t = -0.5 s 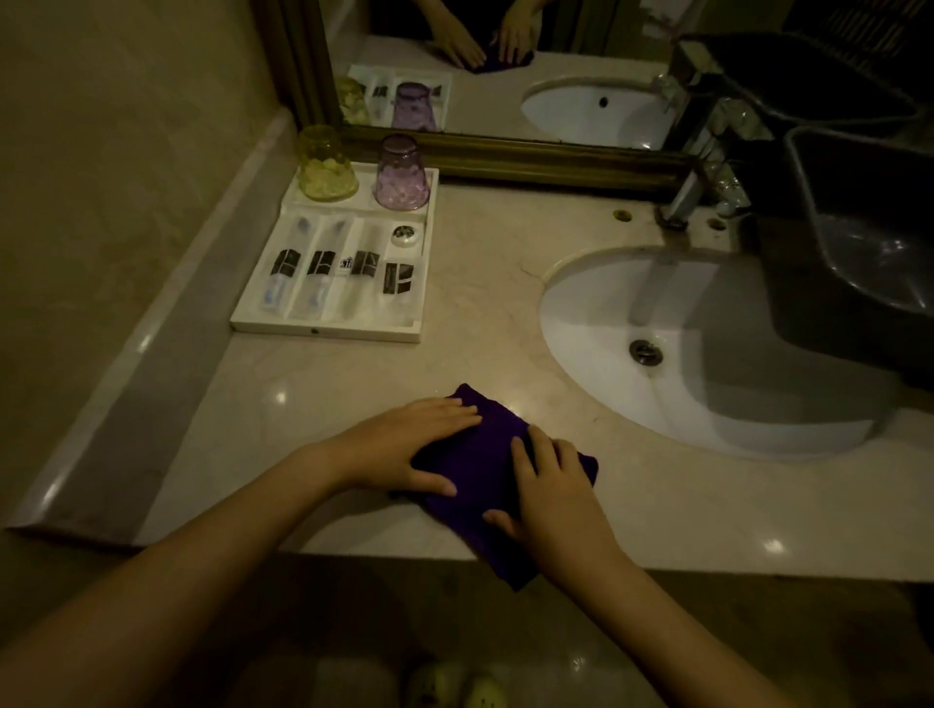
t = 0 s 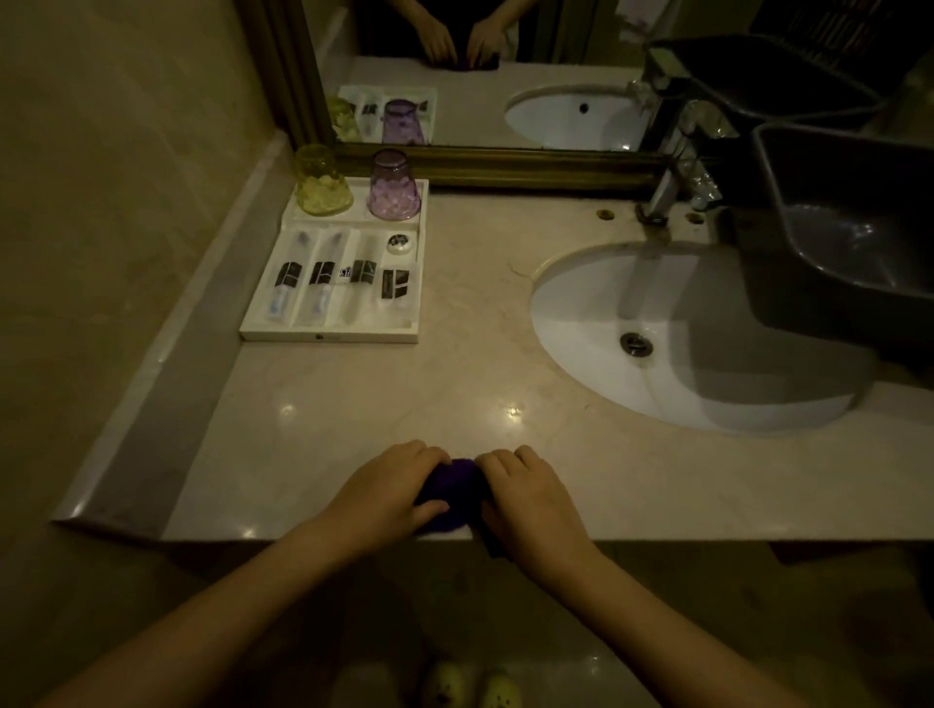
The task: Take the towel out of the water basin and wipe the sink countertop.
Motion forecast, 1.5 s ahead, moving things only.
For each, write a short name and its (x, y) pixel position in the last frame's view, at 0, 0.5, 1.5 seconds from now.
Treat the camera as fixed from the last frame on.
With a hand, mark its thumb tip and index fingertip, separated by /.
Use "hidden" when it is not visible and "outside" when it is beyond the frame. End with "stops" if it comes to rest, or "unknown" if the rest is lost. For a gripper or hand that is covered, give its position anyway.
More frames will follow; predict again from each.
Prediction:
purple towel: (458, 492) (571, 372) (904, 261)
left hand: (455, 496)/(458, 457) (567, 372)/(567, 342) (894, 256)/(887, 243)
right hand: (475, 499)/(472, 473) (597, 372)/(599, 355) outside/(931, 246)

